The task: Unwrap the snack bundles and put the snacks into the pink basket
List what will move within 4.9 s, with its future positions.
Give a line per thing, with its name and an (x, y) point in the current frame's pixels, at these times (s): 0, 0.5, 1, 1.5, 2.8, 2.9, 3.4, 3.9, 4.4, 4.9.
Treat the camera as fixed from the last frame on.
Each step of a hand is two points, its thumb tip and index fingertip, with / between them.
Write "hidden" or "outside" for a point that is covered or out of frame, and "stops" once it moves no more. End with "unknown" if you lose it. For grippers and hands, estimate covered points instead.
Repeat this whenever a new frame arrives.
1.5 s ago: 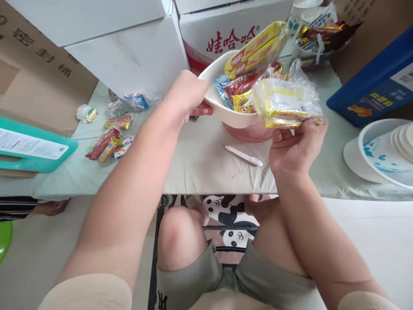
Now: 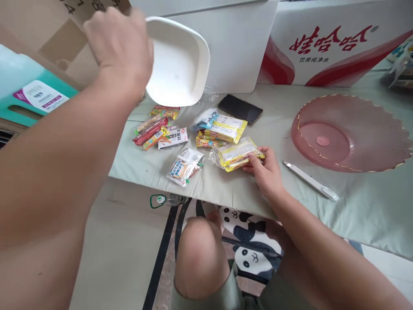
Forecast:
white plastic bowl: (176, 62) (139, 83) (143, 88) (148, 94) stops
yellow snack packet bundle: (237, 155) (235, 155) (236, 155) (242, 152) (289, 140) (283, 139) (290, 135) (294, 136) (298, 136) (295, 141)
left hand: (133, 37)/(133, 30) (137, 105)/(126, 102) unknown
right hand: (248, 152)/(254, 152) (244, 153)/(253, 154) (244, 155)/(255, 150) (249, 168)/(250, 150) outside outside outside outside outside outside

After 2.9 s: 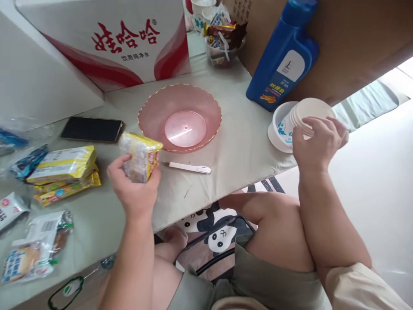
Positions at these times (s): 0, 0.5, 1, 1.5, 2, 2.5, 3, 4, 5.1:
yellow snack packet bundle: (140, 156) (139, 151) (141, 152) (143, 151) (145, 156) (92, 193) (117, 181) (135, 178) (139, 180)
paper cup with blue leaf print: (311, 117) (303, 114) (301, 111) (315, 103) (202, 121) (100, 165) (136, 141) (123, 135) (123, 135)
left hand: (155, 168)/(128, 157) (155, 167)/(127, 155) (157, 168)/(129, 156) (160, 168)/(131, 154) (160, 165)/(137, 155) (108, 190)/(97, 186) (132, 190)/(111, 183) (147, 192)/(114, 177) (161, 190)/(121, 176)
right hand: (301, 128)/(302, 122) (310, 134)/(310, 127) (306, 131)/(304, 126) (318, 132)/(321, 127) (228, 157)/(221, 161) (121, 192)/(117, 194) (151, 152)/(150, 145) (192, 139)/(190, 126) (146, 196)/(147, 168)

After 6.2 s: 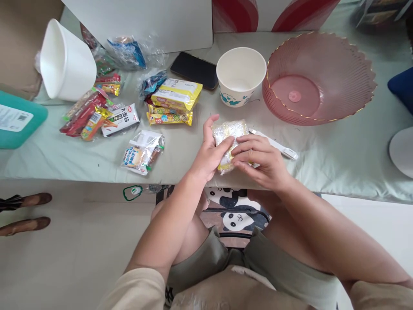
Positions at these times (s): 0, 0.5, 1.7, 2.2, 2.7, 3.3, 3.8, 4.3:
yellow snack packet bundle: (230, 142) (242, 146) (231, 133) (220, 132) (234, 144) (242, 153) (250, 152) (259, 143)
white utility knife: (276, 146) (276, 146) (253, 150) (276, 148) (294, 138) stops
clear plastic wrap: hidden hidden hidden hidden (247, 158) (217, 142) (220, 144) (227, 139)
left hand: (232, 136)/(221, 118) (248, 174)/(244, 145) (231, 143)/(233, 145) (219, 132)/(206, 115) (230, 144)/(222, 137) (200, 135)/(198, 137) (196, 133)/(196, 139) (220, 145)/(215, 132)
right hand: (233, 163)/(230, 165) (242, 144)/(250, 147) (247, 150)/(254, 166) (277, 152)/(279, 159) (253, 161)/(252, 145) (272, 153)/(268, 154) (284, 151)/(278, 152) (272, 153)/(268, 148)

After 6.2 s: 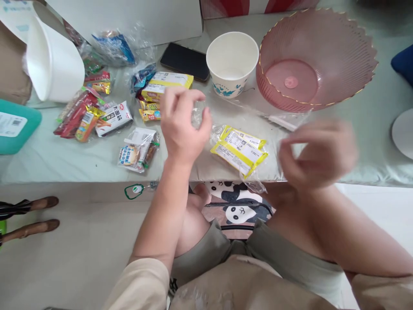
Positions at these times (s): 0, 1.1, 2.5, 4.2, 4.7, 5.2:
yellow snack packet bundle: (239, 150) (267, 158) (300, 75) stops
clear plastic wrap: (245, 125) (228, 140) (251, 146) (239, 151) (251, 142) (246, 137)
left hand: (211, 110)/(209, 108) (208, 144)/(203, 115) (206, 128)/(199, 107) (185, 95)/(184, 102) (199, 101)/(191, 105) (213, 120)/(210, 115)

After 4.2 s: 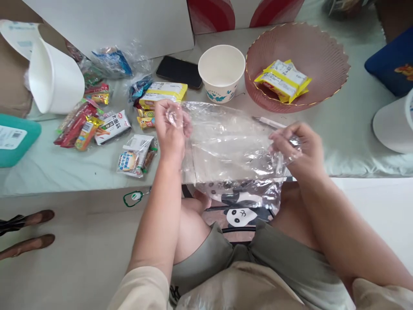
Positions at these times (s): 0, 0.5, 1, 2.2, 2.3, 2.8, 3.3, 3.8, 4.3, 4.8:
clear plastic wrap: (232, 151) (244, 142) (240, 138) (233, 156) (234, 157) (235, 181) (246, 142) (237, 142) (237, 141) (245, 154)
left hand: (180, 102)/(179, 108) (193, 107)/(186, 111) (207, 124)/(204, 119) (203, 132)/(207, 115) (202, 132)/(209, 115) (209, 144)/(224, 118) (233, 141)/(230, 140) (233, 142)/(203, 110) (229, 159)/(221, 133) (231, 159)/(210, 124)
right hand: (270, 137)/(286, 141) (296, 120)/(310, 125) unknown

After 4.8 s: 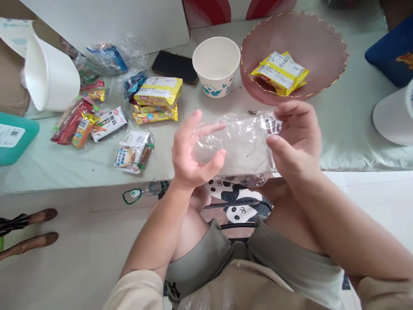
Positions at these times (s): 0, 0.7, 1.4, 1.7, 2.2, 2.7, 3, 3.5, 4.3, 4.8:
clear plastic wrap: (237, 146) (234, 137) (225, 137) (233, 131) (232, 143) (227, 136) (227, 138) (220, 87) hidden hidden
left hand: (224, 152)/(200, 116) (218, 127)/(216, 125) (219, 132)/(213, 127) (215, 130)/(214, 127) (212, 144)/(214, 131) (224, 142)/(229, 134) (219, 143)/(226, 132) (202, 106)/(201, 109) (193, 97)/(194, 111) (132, 106)/(148, 128)
right hand: (264, 137)/(268, 103) (246, 124)/(244, 112) (235, 134)/(241, 131) (241, 129)/(245, 124) (245, 131)/(246, 133) (228, 152)/(235, 158) (226, 140)/(229, 136) (223, 88)/(228, 86) (195, 51)/(193, 39) (165, 112)/(149, 89)

